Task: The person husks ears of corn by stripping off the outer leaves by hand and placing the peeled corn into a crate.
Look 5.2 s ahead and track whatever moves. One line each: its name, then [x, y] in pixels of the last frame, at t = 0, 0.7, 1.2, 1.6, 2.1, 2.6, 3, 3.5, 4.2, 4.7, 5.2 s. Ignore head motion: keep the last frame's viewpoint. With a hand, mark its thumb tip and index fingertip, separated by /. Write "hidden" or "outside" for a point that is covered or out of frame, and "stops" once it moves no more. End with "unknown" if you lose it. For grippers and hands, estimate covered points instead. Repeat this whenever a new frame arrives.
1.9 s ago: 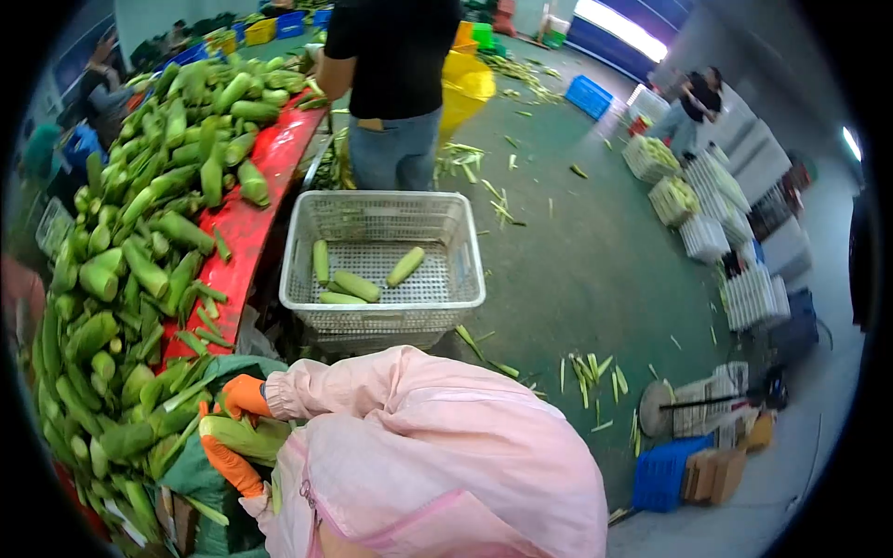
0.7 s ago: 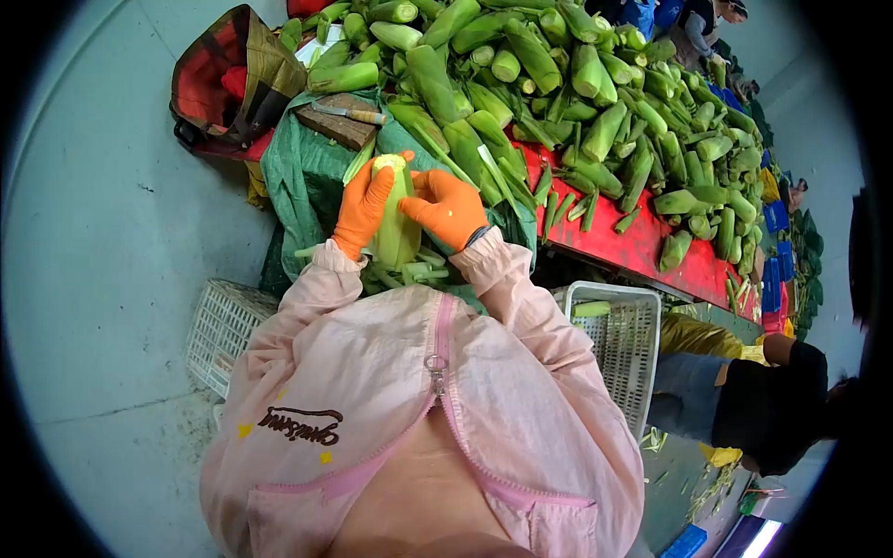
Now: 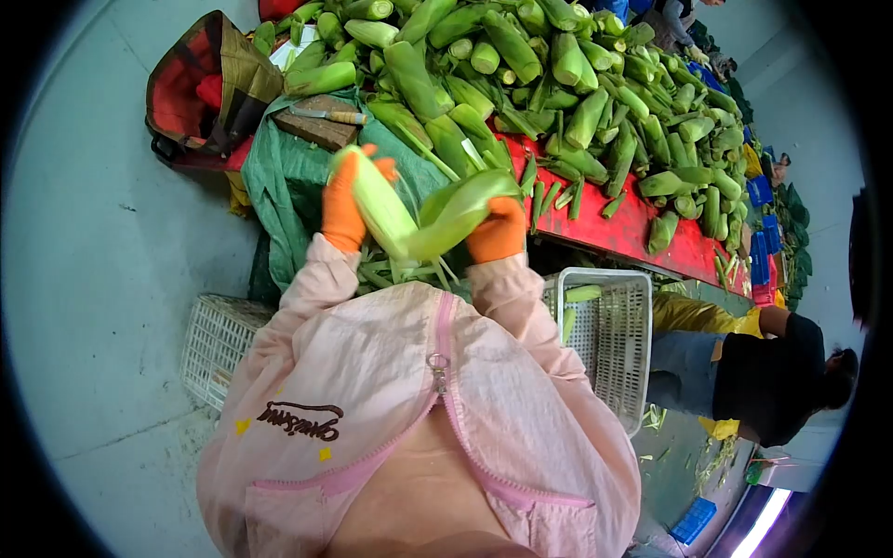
ear of corn: [377, 204] [389, 193] [359, 163] [558, 243] [583, 317] hidden hidden hidden hidden hidden hidden
ear of corn: [586, 119] [586, 119] [586, 119] [586, 119] [586, 119] [587, 112] [531, 151] [450, 202] [422, 206] [417, 204] [425, 227]
left hand: [347, 157]/[374, 150] [375, 136]/[406, 141] [362, 126]/[363, 112] [550, 214]/[553, 160] [460, 213]/[459, 197] [419, 242]/[413, 229] [518, 171]/[502, 113] [478, 225]/[450, 166] [450, 224]/[411, 174] [448, 221]/[405, 173] [412, 194]/[425, 177]
right hand: [494, 202]/[481, 177] [408, 274]/[413, 230] [431, 263]/[455, 210] [552, 248]/[567, 228] [604, 289]/[618, 288] [575, 112]/[586, 134] [519, 182]/[541, 134] [471, 206]/[468, 216] [449, 201]/[442, 217] [434, 199]/[437, 218] [435, 207]/[438, 215]

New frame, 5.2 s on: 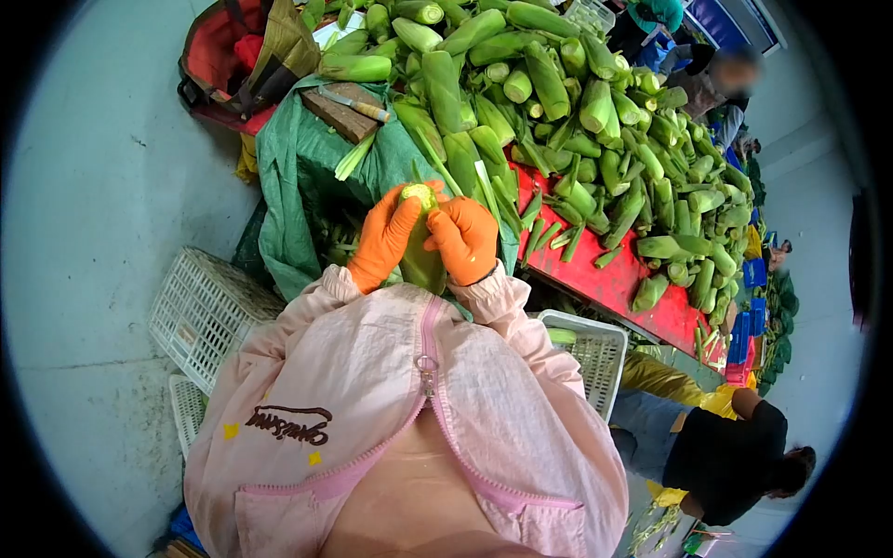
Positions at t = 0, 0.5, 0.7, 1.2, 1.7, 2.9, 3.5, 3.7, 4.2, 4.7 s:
ear of corn: [420, 234] [398, 232] [406, 236] [401, 234] [398, 238] [351, 229] [360, 224] [349, 220] [344, 206] [363, 216]
left hand: [415, 199]/[432, 186] [374, 172]/[408, 179] [383, 181]/[412, 190] [377, 174]/[424, 186] [393, 187]/[420, 192] [361, 184]/[370, 168] [361, 181]/[363, 167] [331, 170]/[344, 166] [318, 155]/[327, 161] [340, 161]/[346, 166]
right hand: [434, 217]/[435, 226] [442, 223]/[448, 207] [403, 217]/[414, 170] [407, 237]/[411, 226] [396, 237]/[390, 232] [373, 209]/[373, 208] [380, 221]/[378, 221] [383, 218]/[383, 226] [352, 223]/[372, 200] [387, 210]/[396, 208]

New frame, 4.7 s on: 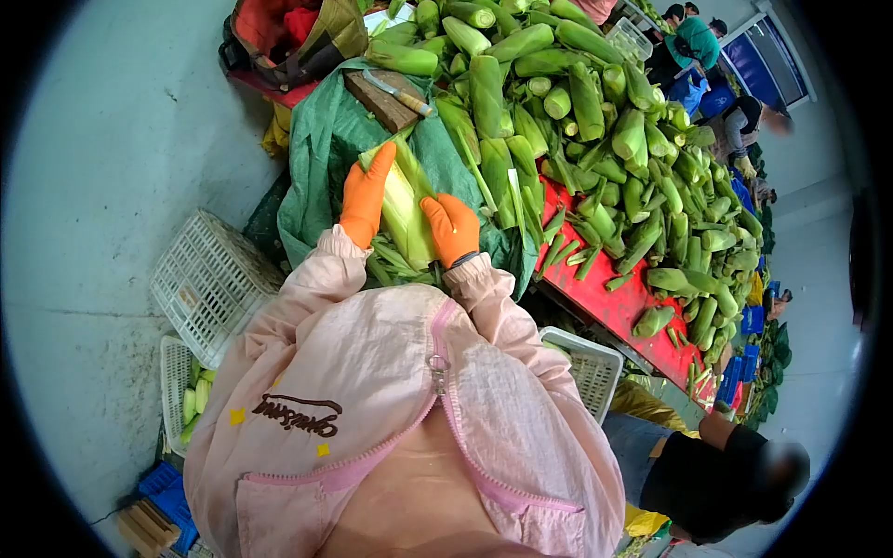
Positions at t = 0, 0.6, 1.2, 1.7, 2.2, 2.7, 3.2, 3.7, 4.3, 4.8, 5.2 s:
ear of corn: [400, 204] [416, 196] [407, 209] [429, 219] [474, 212] [528, 201] [493, 204] [486, 193] [501, 191] [413, 161] [371, 160]
left hand: [387, 146]/[388, 153] [404, 198]/[406, 186] [378, 192]/[388, 178] [404, 216]/[417, 200] [424, 200]/[424, 221] [379, 199]/[383, 202] [495, 188]/[488, 170] [447, 153]/[451, 159] [331, 153]/[320, 141] [384, 141]/[429, 134] [314, 138]/[403, 126]
right hand: [425, 202]/[432, 202] [438, 202]/[446, 196] [434, 224]/[439, 209] [418, 214]/[434, 188] [484, 189]/[473, 195] [583, 193]/[559, 169] [537, 182]/[506, 140] [522, 175]/[504, 142] [515, 169]/[523, 144] [459, 175]/[457, 115] [388, 247]/[383, 206]

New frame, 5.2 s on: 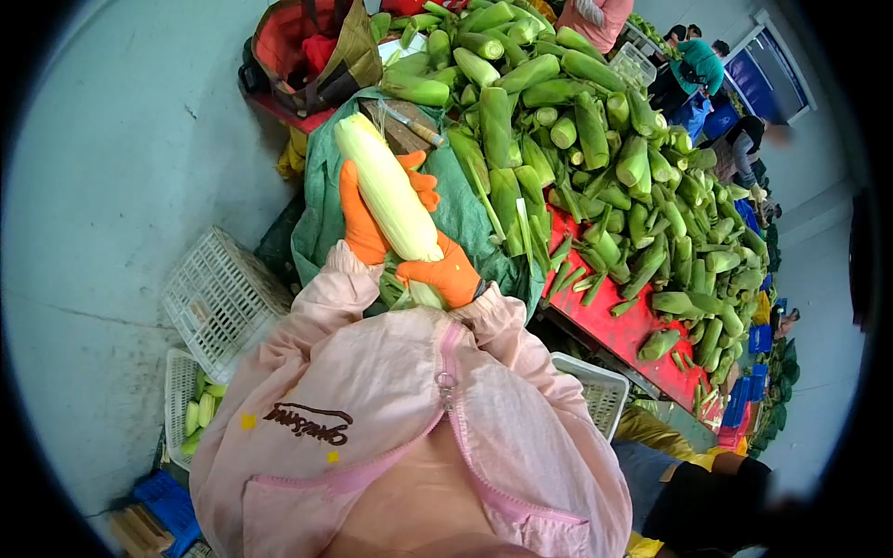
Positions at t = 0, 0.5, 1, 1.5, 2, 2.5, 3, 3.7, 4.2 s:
ear of corn: [388, 188] [382, 187] [410, 210] [581, 337] hidden hidden hidden hidden hidden
ear of corn: [530, 193] [530, 193] [530, 193] [530, 193] [530, 193] [538, 202] [528, 217] [461, 224] [458, 257]
left hand: [336, 165]/[419, 157] [358, 152]/[402, 170] [408, 202]/[431, 189] [513, 249]/[516, 261] [468, 253]/[470, 258] [415, 263]/[416, 265] [527, 239]/[544, 184] [470, 249]/[468, 188] [469, 235]/[475, 214]
right hand: [402, 271]/[398, 232] [396, 307]/[387, 291] [434, 220]/[448, 167] [581, 328]/[601, 316] [581, 264]/[584, 253] [549, 202]/[539, 212] [571, 226]/[554, 210] [488, 229]/[478, 241] [486, 242]/[479, 255]

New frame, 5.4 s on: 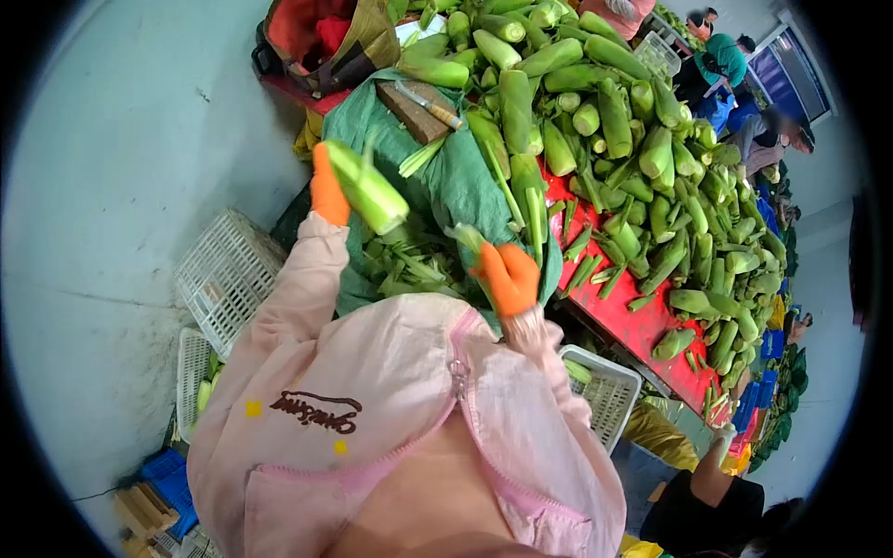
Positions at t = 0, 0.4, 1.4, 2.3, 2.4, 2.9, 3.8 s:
ear of corn: [366, 187] [410, 216] [390, 187] [426, 229] [424, 224] [372, 194] [391, 180]
left hand: [314, 150]/[347, 149] [411, 174]/[423, 165] [345, 152]/[375, 151] [433, 199]/[453, 183] [424, 186]/[438, 166] [334, 159]/[356, 156] [352, 129]/[392, 130]
right hand: [482, 256]/[484, 272] [429, 200]/[443, 191] [512, 248]/[500, 227] [450, 219]/[447, 208] [460, 220]/[457, 210] [511, 244]/[508, 226] [408, 263]/[403, 244]

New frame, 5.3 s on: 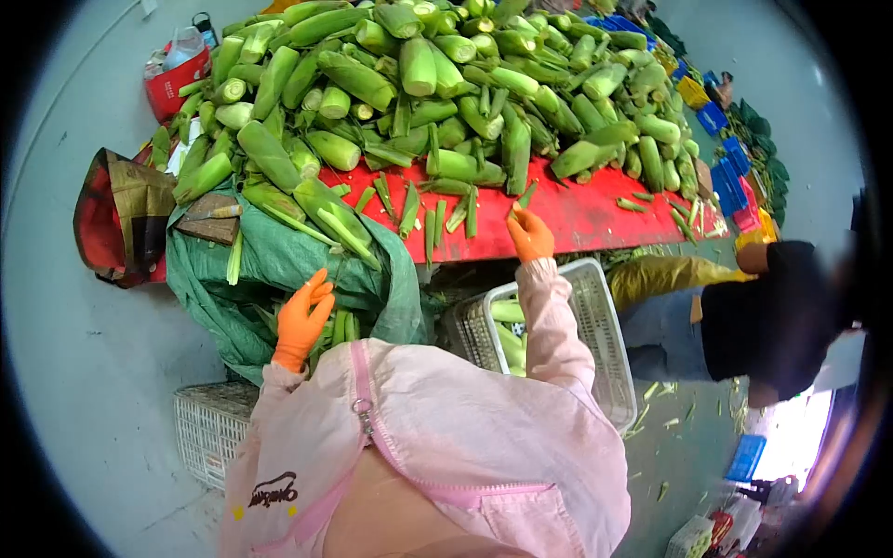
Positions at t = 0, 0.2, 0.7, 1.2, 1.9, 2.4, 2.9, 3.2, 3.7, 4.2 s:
ear of corn: [453, 166] [453, 166] [456, 175] [348, 245] [252, 310] [251, 329] [217, 318] [245, 327] [259, 323] [254, 328]
left hand: [329, 299]/[322, 272] [316, 321]/[306, 298] [326, 326]/[319, 309] [346, 274]/[309, 208] [270, 328]/[231, 293] [238, 321]/[236, 296] [156, 319]/[182, 290] [199, 314]/[219, 288] [220, 305]/[236, 296] [236, 313]/[246, 300]
right hand: [510, 222]/[517, 212] [487, 180]/[491, 150] [465, 212]/[488, 184] [349, 264]/[347, 210] [253, 313]/[266, 321] [261, 310]/[260, 319] [318, 268]/[308, 291] [245, 322]/[254, 308] [263, 307]/[267, 309] [273, 297]/[258, 295]

